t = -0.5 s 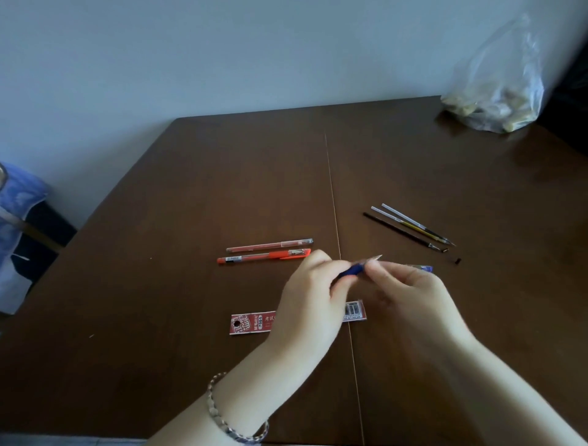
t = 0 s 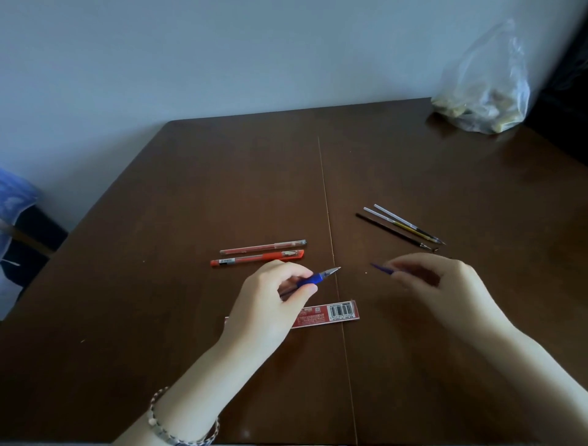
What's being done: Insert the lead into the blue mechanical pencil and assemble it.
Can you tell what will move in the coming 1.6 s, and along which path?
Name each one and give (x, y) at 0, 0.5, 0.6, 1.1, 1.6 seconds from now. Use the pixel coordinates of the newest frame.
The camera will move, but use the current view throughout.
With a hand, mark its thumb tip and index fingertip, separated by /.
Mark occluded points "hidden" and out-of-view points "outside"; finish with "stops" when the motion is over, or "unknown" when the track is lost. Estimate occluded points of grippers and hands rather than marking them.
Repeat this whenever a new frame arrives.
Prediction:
blue pen: (296, 286) (312, 298) (316, 300) (250, 277) (235, 281)
blue pen cap: (393, 271) (365, 289) (363, 290) (286, 272) hidden
left hand: (315, 281)/(317, 266) (329, 297)/(338, 279) (330, 298)/(339, 280) (269, 266)/(271, 257) (305, 261)/(309, 243)
right hand: (396, 273)/(383, 264) (361, 288)/(340, 280) (364, 288)/(343, 279) (355, 289)/(346, 267) (361, 272)/(353, 264)

